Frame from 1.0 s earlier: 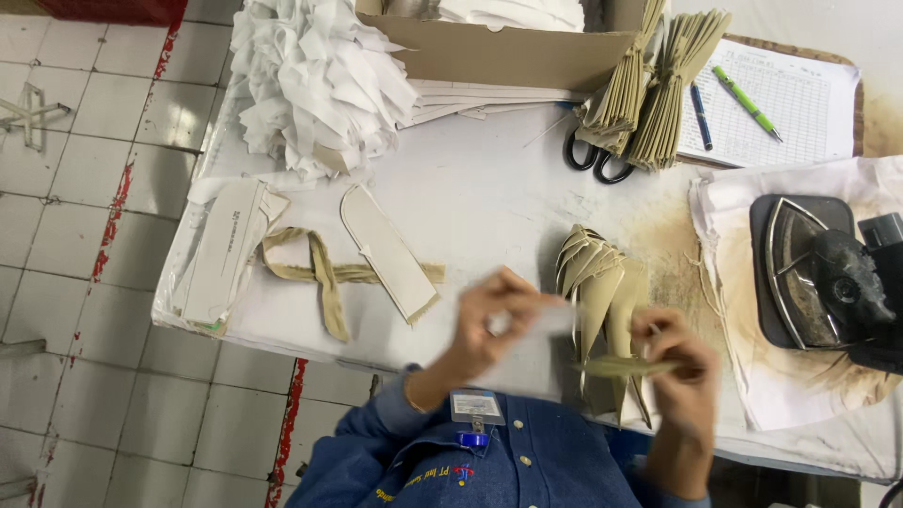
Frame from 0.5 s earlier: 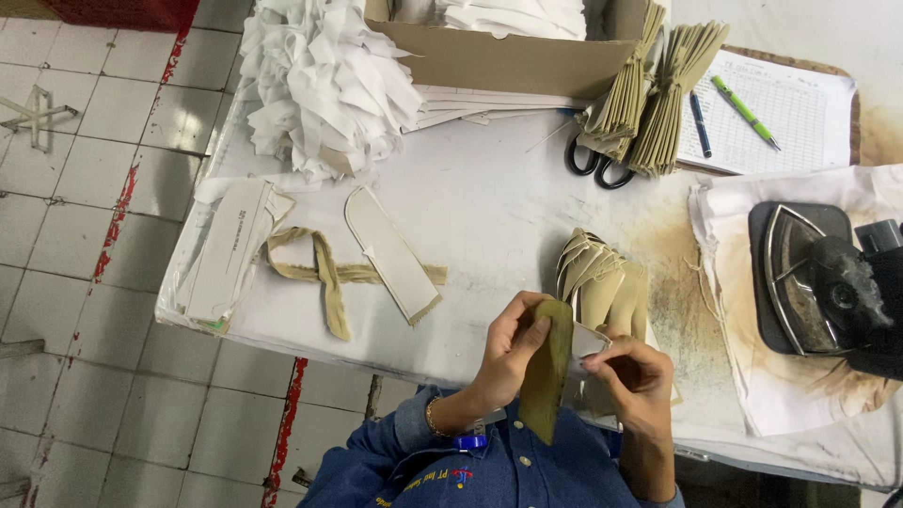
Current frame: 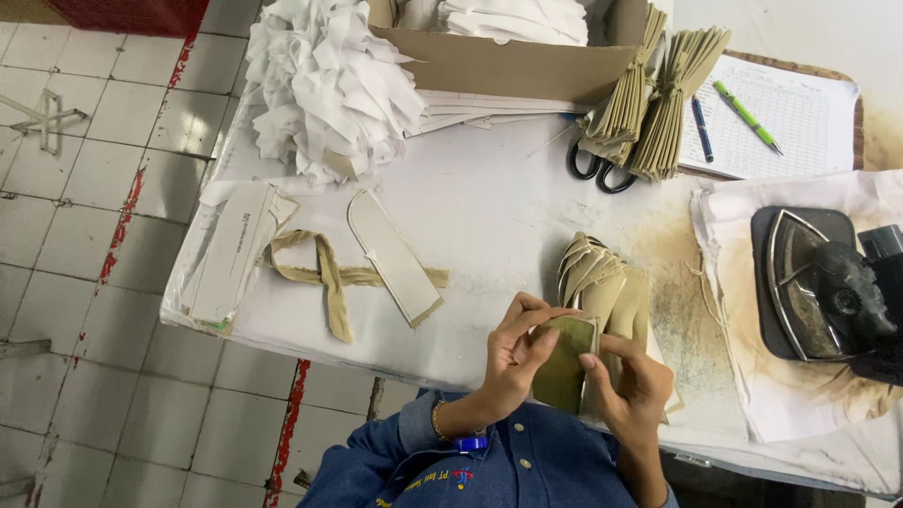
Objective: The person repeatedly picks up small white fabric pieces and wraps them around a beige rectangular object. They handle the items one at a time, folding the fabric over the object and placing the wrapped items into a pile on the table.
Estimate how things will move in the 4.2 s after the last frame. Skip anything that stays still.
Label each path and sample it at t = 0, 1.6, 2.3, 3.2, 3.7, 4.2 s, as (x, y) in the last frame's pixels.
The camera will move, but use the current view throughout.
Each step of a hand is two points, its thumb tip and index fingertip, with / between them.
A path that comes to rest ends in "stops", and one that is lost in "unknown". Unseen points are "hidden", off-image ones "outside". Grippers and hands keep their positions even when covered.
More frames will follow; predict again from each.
olive-yellow flat template: (566, 361) (749, 363) (692, 312) (416, 319) (422, 370) (563, 390)
white rounded cardboard template: (394, 258) (394, 258) (356, 256) (298, 297) (317, 387) (518, 385)
left hand: (557, 332)/(573, 311) (550, 361)/(559, 347) (483, 270)/(471, 232) (413, 304)/(418, 278) (429, 307)/(447, 289) (537, 328)/(569, 319)
right hand: (586, 356)/(592, 351) (782, 305)/(790, 299) (719, 284)/(723, 302) (453, 293)/(472, 295) (471, 347)/(482, 335) (575, 347)/(583, 355)

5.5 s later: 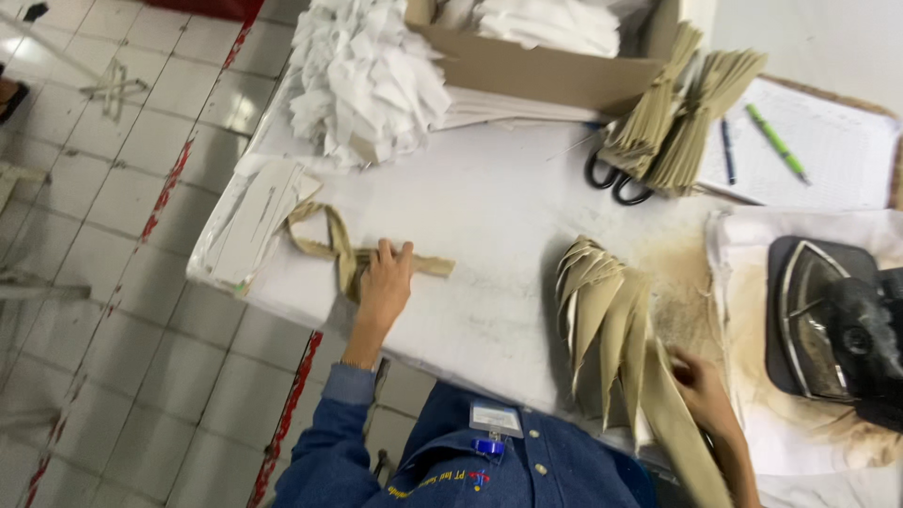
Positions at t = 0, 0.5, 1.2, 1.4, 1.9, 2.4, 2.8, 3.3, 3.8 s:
olive-yellow flat template: (680, 426) (700, 334) (215, 209) (278, 194) (299, 229) stops
long beige fabric strip: (343, 251) (438, 278) (432, 278) (446, 275) (441, 299) (348, 269) (360, 227) stops
fanned stack of beige fabric pieces: (604, 322) (604, 322) (604, 322) (604, 322) (604, 322) (604, 322) (604, 322) (597, 322) (571, 201)
left hand: (404, 272)/(413, 247) (541, 316)/(542, 295) (214, 222)/(190, 200) (271, 204)/(257, 178) (422, 317)/(422, 273) (267, 364)/(288, 356) (229, 330)/(202, 338) (539, 357)/(529, 314) (587, 260)/(547, 239)
right hand: (657, 382)/(660, 348) (711, 291)/(717, 283) (488, 285)/(487, 274) (497, 299)/(503, 271) (452, 286)/(453, 288) (394, 164)/(388, 152) (495, 201)/(486, 181) (620, 346)/(649, 294) (599, 222)/(622, 176)

